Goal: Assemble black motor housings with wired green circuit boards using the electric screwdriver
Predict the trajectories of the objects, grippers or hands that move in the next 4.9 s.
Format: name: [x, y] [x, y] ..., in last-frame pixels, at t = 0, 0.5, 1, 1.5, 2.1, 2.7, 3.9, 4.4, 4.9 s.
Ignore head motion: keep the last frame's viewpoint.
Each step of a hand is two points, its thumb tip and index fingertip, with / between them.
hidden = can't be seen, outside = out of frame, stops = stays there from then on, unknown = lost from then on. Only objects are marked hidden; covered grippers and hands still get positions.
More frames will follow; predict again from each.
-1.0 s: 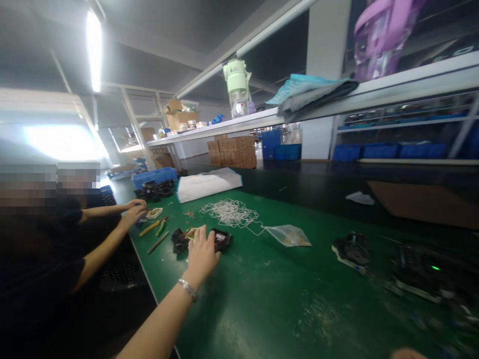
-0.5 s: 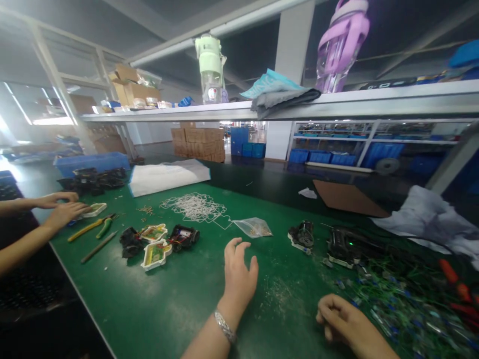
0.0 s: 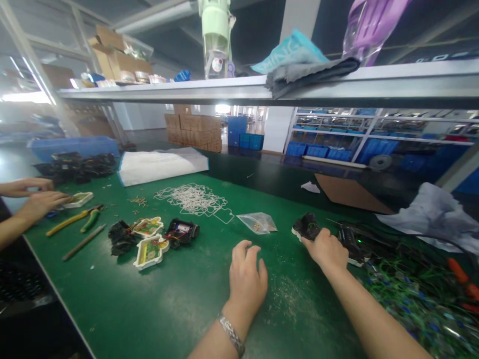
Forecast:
black motor housing: [306, 226] [305, 225] [302, 260] [296, 282] [302, 290] [297, 288] [299, 296] [312, 313] [322, 319]
white cover with green circuit board: [298, 235] [298, 235] [288, 271] hidden hidden hidden hidden hidden hidden
green wire with blue seal tag: hidden hidden hidden [317, 303] [321, 318] [317, 322] [305, 311] [315, 320] [320, 320]
left hand: [256, 260]/[260, 250] [263, 265]/[267, 254] [286, 272]/[283, 267] [283, 279]/[284, 273] [289, 287]/[282, 269] [283, 284]/[278, 269] [289, 290]/[284, 276] [292, 294]/[287, 306] [301, 289]/[296, 299]
right hand: [306, 237]/[321, 236] [309, 231]/[320, 230] [310, 269]/[314, 263] [316, 308]/[312, 293] [320, 316]/[320, 322] [314, 317]/[317, 326] [314, 321]/[319, 328] [324, 335]/[331, 344] [322, 340]/[329, 347]

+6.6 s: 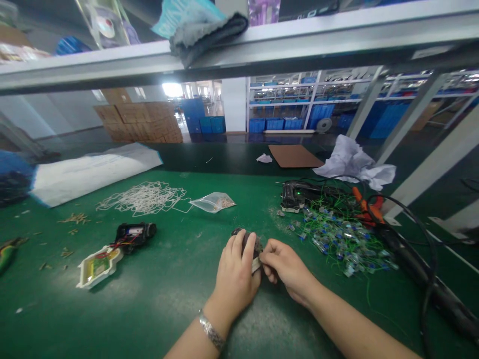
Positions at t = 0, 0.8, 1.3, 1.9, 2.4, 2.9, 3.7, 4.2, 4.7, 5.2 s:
black motor housing: [249, 247] [226, 236] [219, 239] [239, 244] [244, 245] [239, 250] [237, 245] [234, 241] [255, 259] [256, 260]
white cover with green circuit board: [256, 264] [232, 243] [225, 247] [239, 258] [247, 261] [241, 268] [243, 258] [241, 253] hidden hidden
black electric screwdriver: [423, 280] [423, 280] [423, 280] [423, 280] [423, 280] [423, 280] [423, 280] [423, 280] [434, 299] [429, 273]
green wire with blue seal tag: [262, 259] [275, 295] [346, 276] hidden hidden hidden hidden hidden hidden hidden
green wire with blue seal tag: hidden hidden hidden [267, 255] [264, 253] [252, 259] [267, 276] hidden hidden hidden
left hand: [251, 265]/[254, 236] [235, 245]/[219, 222] [227, 249]/[212, 224] [234, 269]/[221, 225] [238, 267]/[233, 235] [235, 258]/[237, 239] [234, 253]/[230, 233] [234, 252]/[227, 232] [252, 272]/[254, 244] [245, 266]/[244, 237]
right hand: [262, 257]/[266, 260] [286, 304]/[289, 308] [333, 276]/[337, 277] [266, 261]/[263, 252] [261, 253]/[268, 255] [253, 267]/[250, 260] [280, 287]/[277, 277] unknown

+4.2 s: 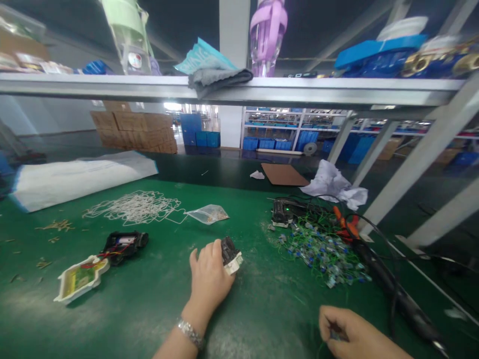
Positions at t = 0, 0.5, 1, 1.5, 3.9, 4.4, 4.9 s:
black motor housing: [228, 251] [246, 268] [247, 270] [257, 275] stops
black electric screwdriver: [389, 285] [396, 302] [391, 281] [368, 228] [282, 253] [269, 247] [267, 252]
left hand: [227, 262]/[221, 242] [244, 281]/[246, 254] [237, 276]/[237, 248] [252, 291]/[254, 266] [260, 303]/[254, 273] [258, 294]/[253, 275] [258, 294]/[253, 274]

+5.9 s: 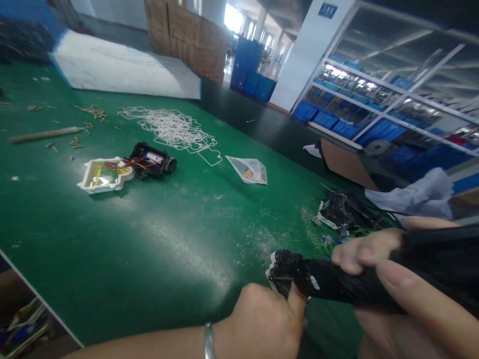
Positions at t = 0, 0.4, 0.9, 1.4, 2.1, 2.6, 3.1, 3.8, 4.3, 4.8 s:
black motor housing: [285, 270] [285, 271] [285, 271] [286, 277] [281, 272] [290, 280] [280, 253] [287, 263] [275, 248] [274, 249]
white cover with green circuit board: hidden hidden hidden hidden hidden hidden [294, 270] [307, 280] [326, 283] [309, 276]
black electric screwdriver: [400, 273] [399, 271] [423, 272] outside outside outside outside outside stops
left hand: [300, 324]/[299, 295] [302, 323]/[300, 306] [299, 321]/[299, 299] [258, 264]/[280, 252] [252, 264]/[277, 253] [272, 286]/[298, 263] [280, 268]/[274, 244] [303, 274]/[289, 253] [283, 244]/[276, 237] [272, 235]/[276, 239]
right hand: [378, 255]/[410, 221] [356, 253]/[388, 227] [372, 252]/[408, 231] unknown

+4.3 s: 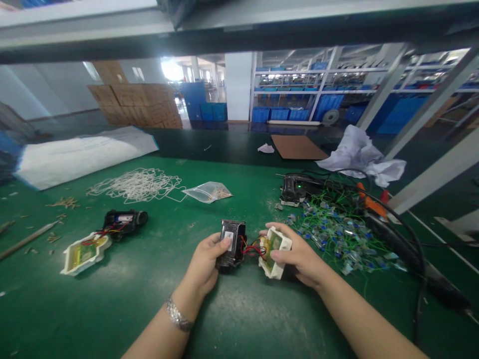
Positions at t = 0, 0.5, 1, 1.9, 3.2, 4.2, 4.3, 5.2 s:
black motor housing: [232, 244] [237, 245] [244, 249] [240, 243] [243, 246] [235, 244] stops
white cover with green circuit board: [274, 252] [269, 254] [265, 272] [262, 282] [262, 282] [255, 258] [255, 259] [257, 261]
thin white gasket: hidden hidden hidden hidden [256, 260] [265, 277] [269, 271] hidden
left hand: [233, 238]/[235, 236] [230, 235]/[237, 237] [239, 242]/[244, 235] [233, 239]/[237, 230] [240, 245]/[242, 231] [234, 240]/[233, 227] stops
right hand: [273, 253]/[269, 227] [275, 250]/[269, 226] [267, 245]/[259, 238] [264, 251]/[253, 245] [274, 238]/[279, 238] [276, 273]/[267, 275] [278, 279]/[271, 270] [266, 272]/[255, 243]

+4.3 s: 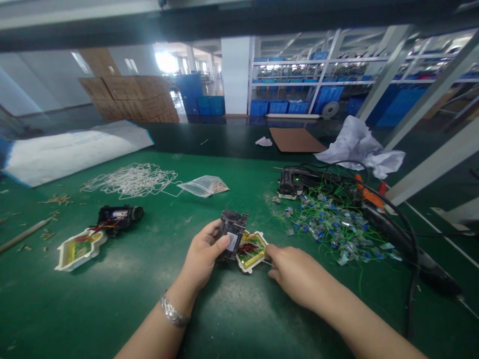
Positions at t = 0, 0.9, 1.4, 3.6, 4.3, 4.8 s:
black motor housing: [232, 235] [232, 235] [220, 228] [220, 228] [220, 228] [229, 235]
white cover with green circuit board: [252, 251] [254, 254] [250, 249] [259, 227] [261, 230] [261, 231]
thin white gasket: [266, 263] hidden hidden [238, 269] [101, 166] hidden
left hand: [231, 235]/[230, 220] [234, 235]/[230, 220] [230, 250]/[243, 246] [232, 266]/[242, 263] [115, 167]/[110, 155] [232, 240]/[227, 217]
right hand: [275, 270]/[268, 262] [263, 264]/[252, 236] [255, 260]/[251, 234] [270, 219]/[262, 228] [271, 218]/[266, 224] [271, 219]/[264, 224]

